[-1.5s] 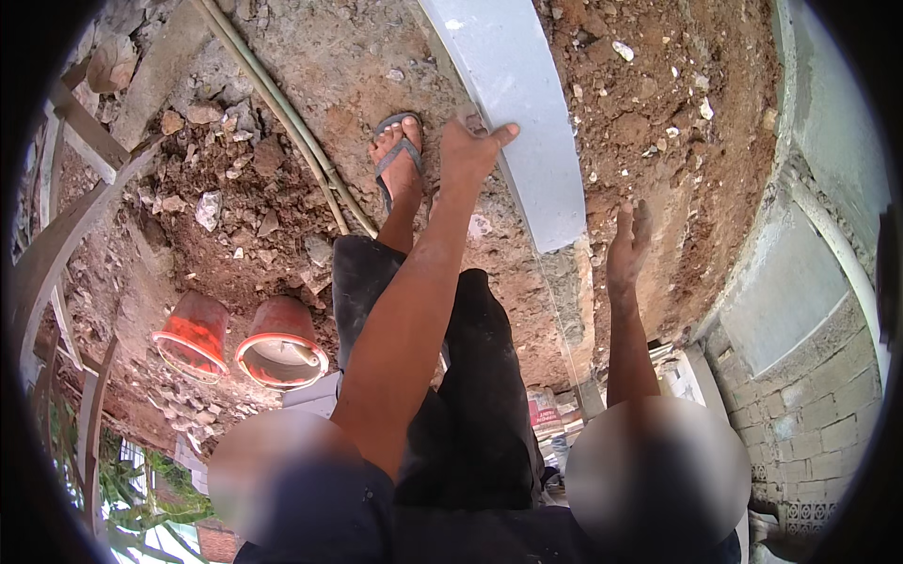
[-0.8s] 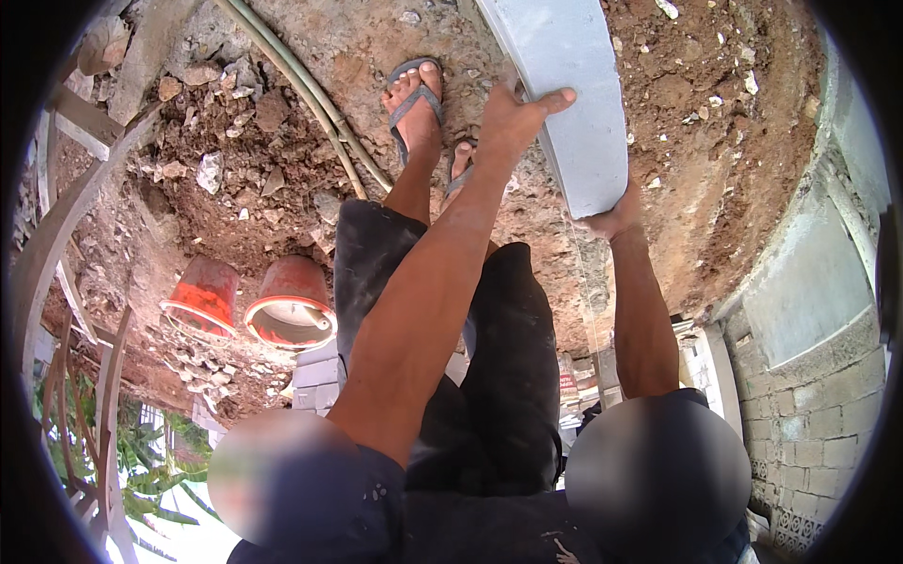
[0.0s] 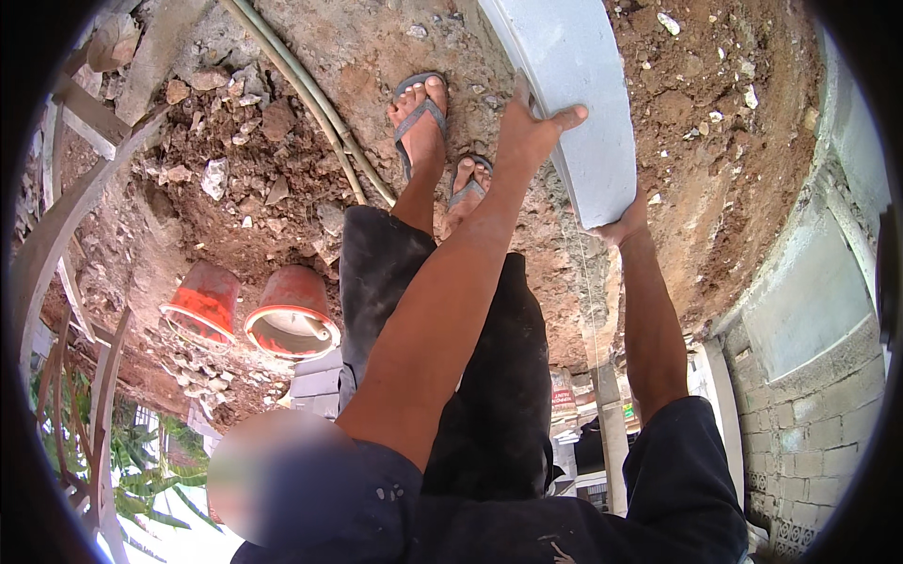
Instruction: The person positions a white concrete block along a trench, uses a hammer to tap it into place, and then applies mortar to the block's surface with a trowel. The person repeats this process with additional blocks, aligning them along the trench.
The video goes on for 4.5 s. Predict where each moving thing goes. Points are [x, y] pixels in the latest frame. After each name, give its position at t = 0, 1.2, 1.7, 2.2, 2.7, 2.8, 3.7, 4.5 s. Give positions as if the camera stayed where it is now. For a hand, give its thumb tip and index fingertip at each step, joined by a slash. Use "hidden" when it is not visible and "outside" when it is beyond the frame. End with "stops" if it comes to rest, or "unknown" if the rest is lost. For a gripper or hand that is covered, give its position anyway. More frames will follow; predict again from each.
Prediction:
white concrete block: [576, 87] outside [544, 8] stops
left hand: [587, 116]/[530, 81] [595, 116]/[522, 53] [420, 172]/[405, 168] [428, 327]/[426, 314] [435, 392]/[441, 377] [431, 387]/[435, 375] unknown
right hand: [625, 173]/[599, 167] outside outside [488, 90]/[499, 33] [325, 284]/[301, 222] [290, 318]/[259, 263] unknown

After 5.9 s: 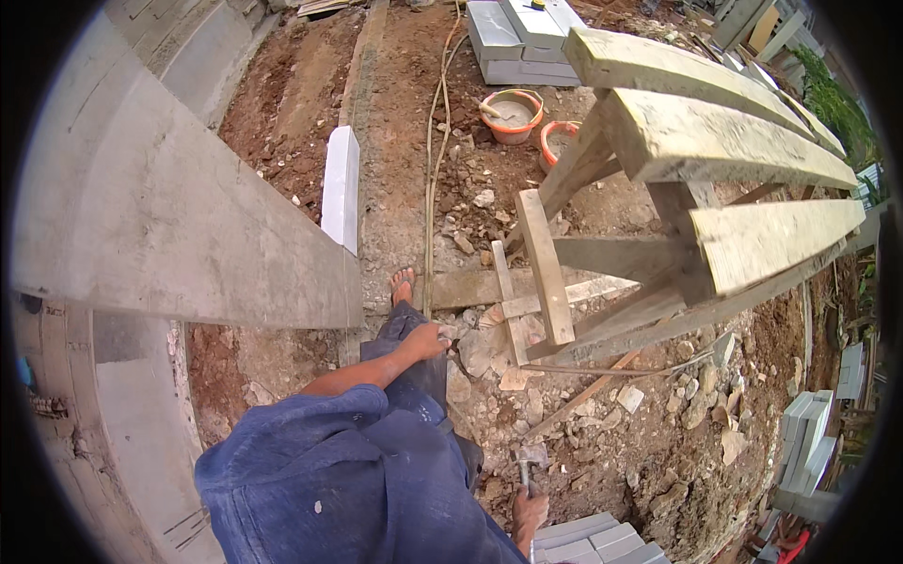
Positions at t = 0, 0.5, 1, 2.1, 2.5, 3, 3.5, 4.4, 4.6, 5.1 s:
metal-handled hatchet hammer: [526, 477] [488, 215] [443, 109] [380, 158] [376, 199] [372, 204] [368, 171] [346, 112] [341, 110] [340, 136]
left hand: [448, 345]/[446, 337] [368, 257]/[366, 258] [382, 278]/[380, 291] [336, 193]/[356, 211] [341, 199]/[351, 219] [344, 199]/[351, 217] [344, 202]/[350, 219] [344, 206]/[351, 220] stops
right hand: [524, 490]/[530, 490] [502, 256]/[505, 265] [466, 121]/[471, 125] [387, 155]/[384, 157] [387, 190]/[381, 193] [386, 201]/[379, 203] [380, 178]/[374, 185] [356, 104]/[355, 109] [345, 105]/[352, 107] [340, 136]/[341, 138]

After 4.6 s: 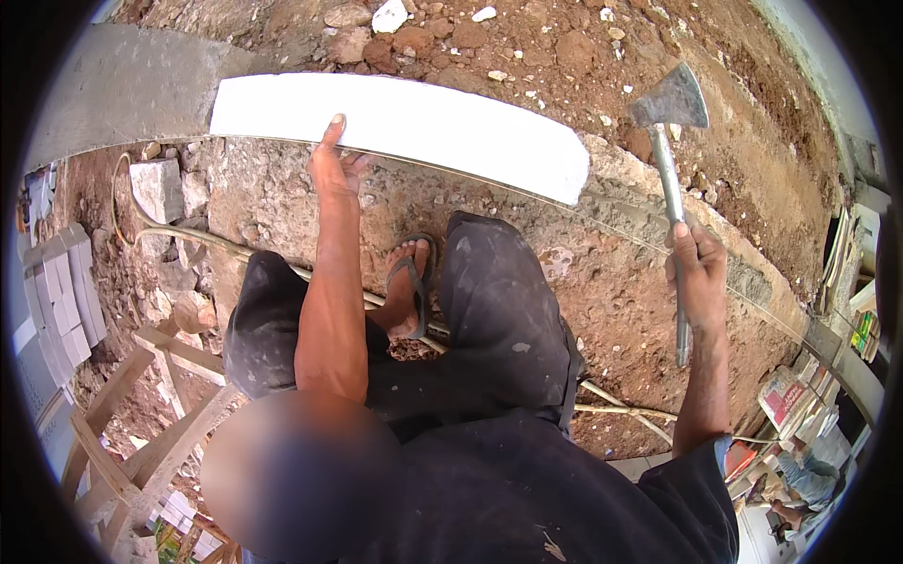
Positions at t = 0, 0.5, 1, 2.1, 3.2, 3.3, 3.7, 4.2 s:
metal-handled hatchet hammer: [673, 197] [608, 150] [612, 127] [313, 87] [402, 58] [407, 56] [400, 43] [322, 85]
left hand: [342, 116]/[342, 120] [342, 115]/[343, 118] [350, 114]/[347, 117] [371, 111]/[348, 116] [381, 103]/[356, 125] [382, 104]/[358, 120] [378, 106]/[355, 117] [374, 106]/[353, 116]
right hand: [682, 217]/[668, 233] [618, 152]/[616, 152] [630, 135]/[627, 130] [336, 91]/[346, 75] [422, 63]/[428, 67] [422, 59]/[425, 61] [416, 47]/[422, 32] [358, 88]/[355, 70]

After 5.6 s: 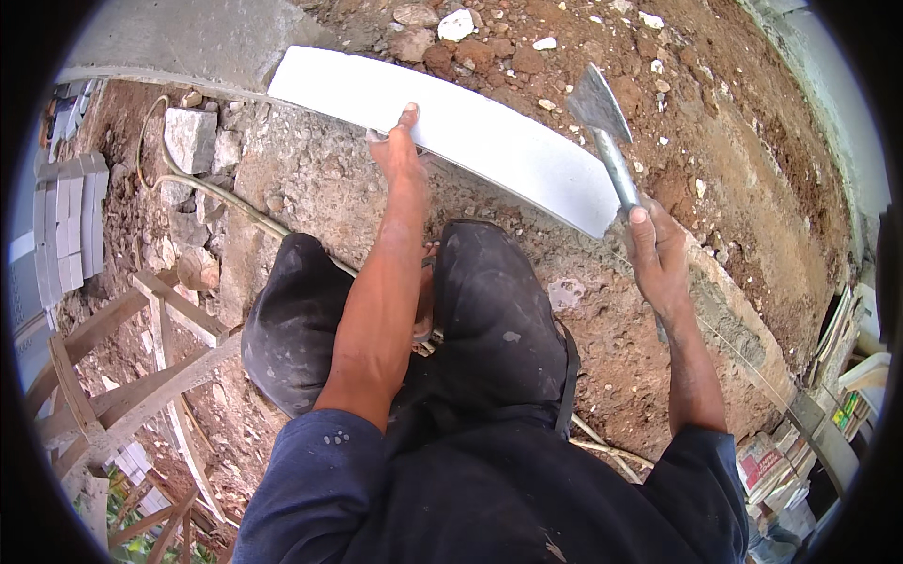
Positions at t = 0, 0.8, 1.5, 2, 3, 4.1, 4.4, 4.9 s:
metal-handled hatchet hammer: [624, 186] [595, 258] [574, 231] [479, 89] [622, 266] [590, 266] [588, 264] [589, 283]
left hand: [414, 110]/[379, 117] [407, 111]/[384, 112] [423, 108]/[387, 115] [437, 101]/[392, 123] [421, 112]/[372, 116] [492, 132]/[479, 62] [510, 180]/[524, 118] [519, 182]/[534, 123]
right hand: [629, 211]/[614, 209] [593, 280]/[581, 296] [573, 254]/[572, 274] [504, 110]/[501, 120] [639, 284]/[617, 302] [587, 280]/[578, 302] [588, 283]/[574, 306] [595, 297]/[585, 322]

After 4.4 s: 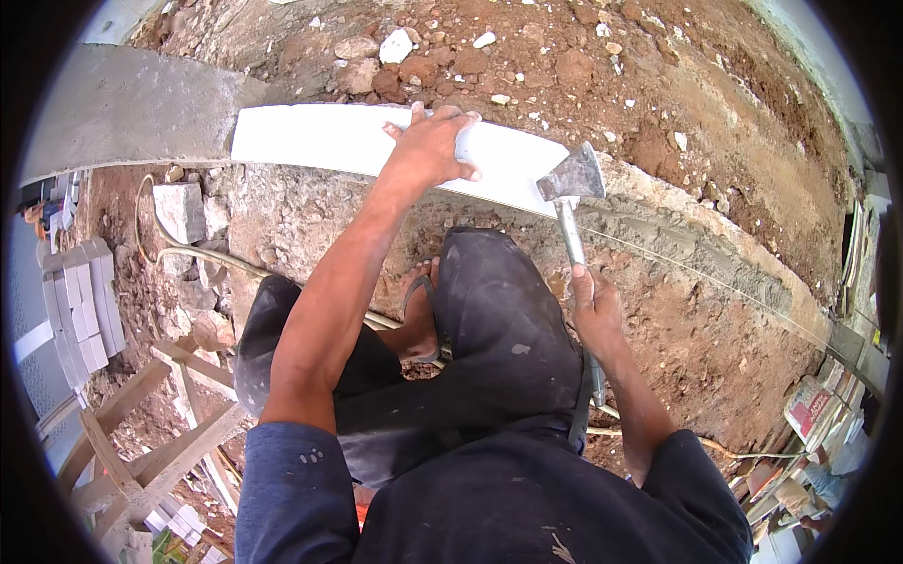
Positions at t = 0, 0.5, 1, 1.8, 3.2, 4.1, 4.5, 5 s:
metal-handled hatchet hammer: [573, 247] [577, 266] [506, 251] [353, 194] hidden [523, 285] [597, 309] [601, 346]
left hand: [473, 182]/[471, 118] [482, 182]/[483, 119] [472, 213]/[500, 124] [472, 168]/[504, 134] [425, 204]/[425, 197] [456, 158]/[446, 114] [454, 159]/[439, 113] [447, 160]/[433, 114]
right hand: [576, 265]/[571, 293] [588, 278]/[584, 307] [529, 266]/[531, 259] [371, 208]/[372, 196] [409, 260]/[404, 252] [531, 302]/[529, 313] [598, 307]/[591, 331] [589, 350]/[584, 360]

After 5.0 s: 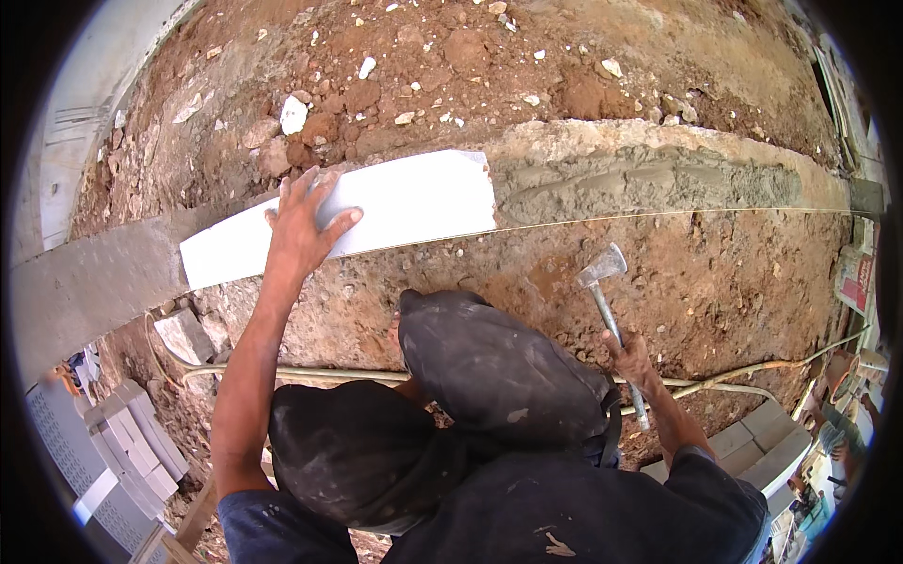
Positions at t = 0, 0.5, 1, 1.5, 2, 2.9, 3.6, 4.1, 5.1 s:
metal-handled hatchet hammer: [611, 324] [656, 162] [532, 138] [565, 103] [648, 351] [652, 344] stops
left hand: [359, 217]/[330, 176] [362, 229]/[338, 179] [370, 228]/[345, 174] [372, 227]/[348, 174] [366, 225]/[343, 179] [381, 264]/[368, 206] [352, 266]/[351, 212] [312, 220]/[315, 175] [283, 169]/[305, 140]
right hand: [600, 332]/[602, 341] [656, 194]/[661, 169] [525, 133]/[535, 127] [561, 106]/[567, 102] [639, 358]/[641, 368] [618, 533]/[620, 529] [595, 530]/[593, 529] [595, 534]/[592, 527] [530, 534]/[525, 530]

